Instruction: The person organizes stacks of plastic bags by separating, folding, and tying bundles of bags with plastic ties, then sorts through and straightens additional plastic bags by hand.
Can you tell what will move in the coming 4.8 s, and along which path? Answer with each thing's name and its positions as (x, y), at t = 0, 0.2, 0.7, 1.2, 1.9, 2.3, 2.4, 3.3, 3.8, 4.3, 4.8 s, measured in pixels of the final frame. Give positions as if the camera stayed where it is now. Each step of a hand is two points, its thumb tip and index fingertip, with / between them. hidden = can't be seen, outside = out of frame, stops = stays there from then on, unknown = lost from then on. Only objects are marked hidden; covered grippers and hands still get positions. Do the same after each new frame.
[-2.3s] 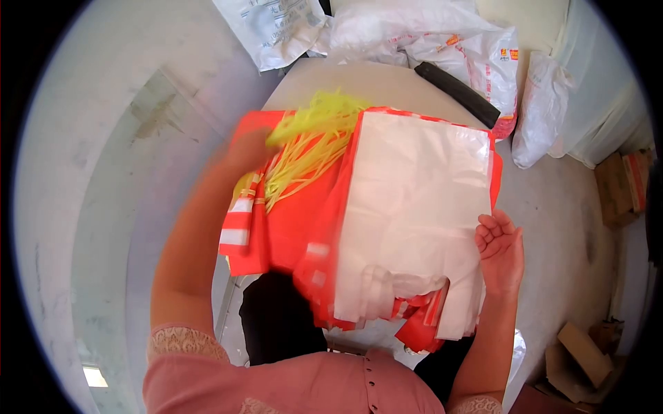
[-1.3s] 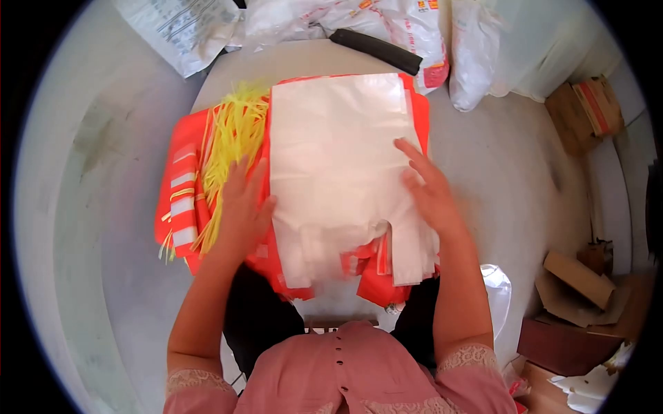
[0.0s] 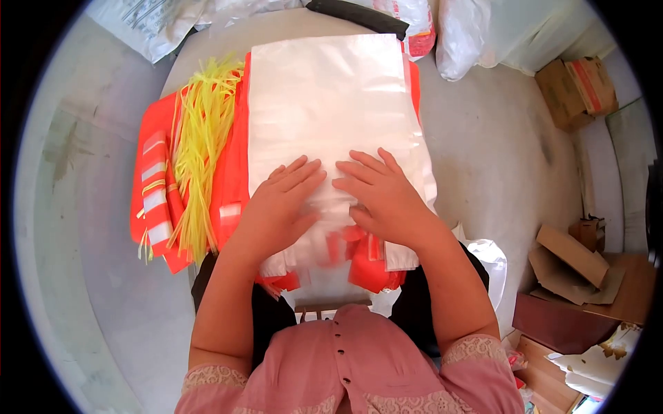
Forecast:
batch of white plastic bags: (334, 132) (334, 132) (329, 123) (329, 117) (338, 155) (408, 173) (434, 189) (343, 166) (341, 160) stops
left hand: (311, 215)/(324, 174) (317, 222)/(327, 176) (311, 184)/(313, 168) (289, 185)/(304, 161) (266, 224)/(273, 208) (306, 265)/(320, 241) (317, 281)/(340, 258) (348, 265)/(347, 268) (338, 250)/(352, 256) stops
right hand: (360, 206)/(340, 186) (355, 204)/(338, 187) (384, 145)/(376, 132) (409, 142)/(411, 112) (408, 139)/(401, 126) (500, 147)/(498, 132) (531, 164)/(531, 147) (267, 125)/(259, 116) (306, 167)/(300, 131) (302, 159)/(299, 121) (284, 147)/(278, 111)

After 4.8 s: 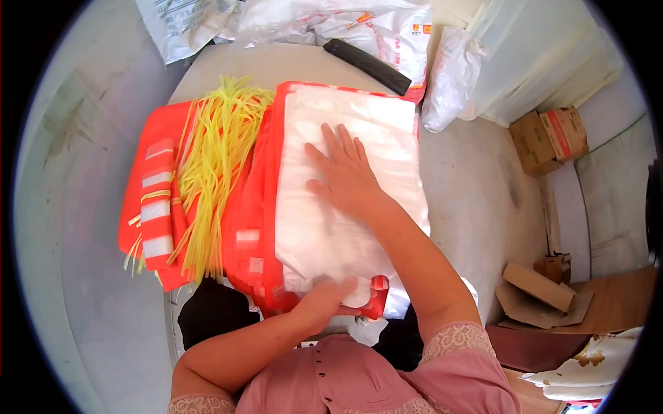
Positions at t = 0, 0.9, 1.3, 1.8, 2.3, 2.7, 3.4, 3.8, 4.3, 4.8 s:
right hand: (311, 182)/(310, 148) (298, 170)/(285, 149) (417, 150)/(429, 133) (424, 157)/(423, 152) (422, 156)/(419, 152) (422, 160)/(424, 150) (417, 154)/(416, 152) (413, 156)/(413, 157) (416, 155)/(416, 156) (427, 153)/(418, 137)

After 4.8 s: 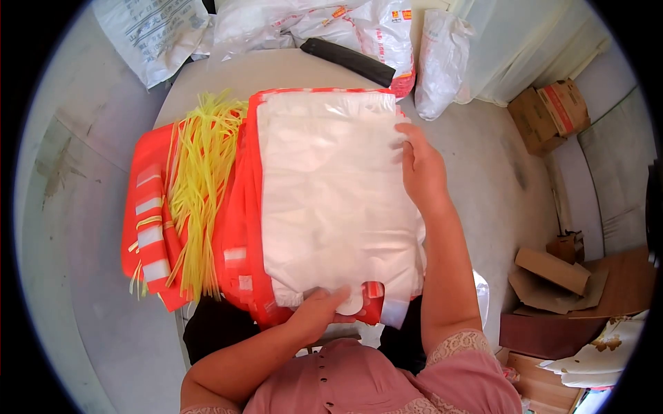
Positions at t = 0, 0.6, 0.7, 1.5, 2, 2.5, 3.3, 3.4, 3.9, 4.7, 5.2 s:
batch of white plastic bags: (340, 197) (339, 197) (339, 195) (338, 194) (330, 191) (327, 191) (331, 190) (331, 191) (327, 197) stops
right hand: (411, 148)/(399, 131) (403, 147)/(392, 139) (402, 147)/(392, 140) (371, 187)/(354, 169) (326, 204)/(309, 190) (304, 130)/(295, 132) (300, 191)/(296, 183) (317, 246)/(311, 233) (333, 267)/(326, 256) (340, 279)/(326, 256) (342, 253)/(327, 240)

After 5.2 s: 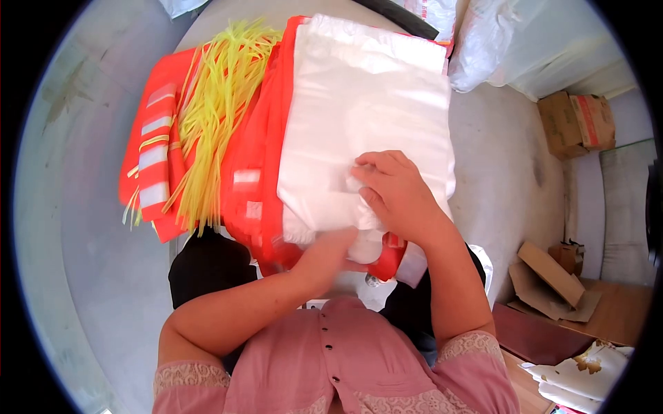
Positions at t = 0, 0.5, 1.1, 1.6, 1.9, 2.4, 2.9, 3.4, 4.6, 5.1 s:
batch of white plastic bags: (367, 127) (368, 126) (363, 114) (373, 100) (370, 92) (370, 93) (370, 95) (375, 118) (372, 109) (372, 107)
left hand: (353, 226)/(370, 235) (359, 230)/(377, 236) (384, 237)/(387, 196) (314, 137)/(301, 104) (311, 113)/(307, 92) (314, 106)/(311, 83) (319, 111)/(314, 84) (314, 162)/(310, 108) (356, 219)/(386, 227) (322, 165)/(324, 126)
right hand: (370, 190)/(356, 172) (377, 226)/(363, 188) (397, 202)/(382, 166) (411, 153)/(404, 152) (419, 135)/(422, 151) (419, 135)/(424, 154) (409, 152)/(408, 161) (400, 191)/(395, 183) (405, 152)/(396, 155) (406, 156)/(398, 155)

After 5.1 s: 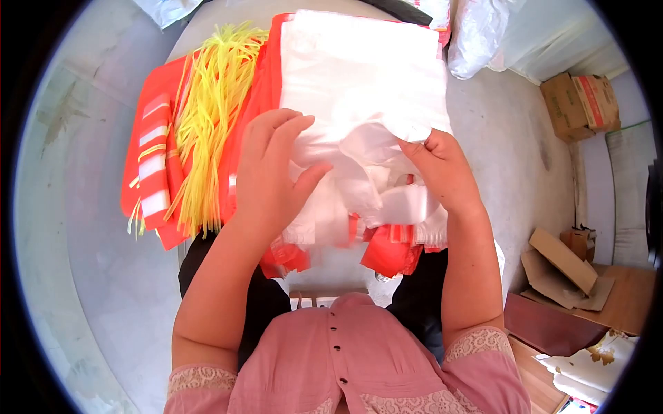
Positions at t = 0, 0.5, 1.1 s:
batch of white plastic bags: (363, 98) (361, 100) (358, 127)
left hand: (313, 163)/(309, 122) (278, 153)/(271, 109) (277, 220)/(290, 180)
right hand: (402, 147)/(394, 146) (400, 150)/(398, 154) (397, 212)/(374, 194)

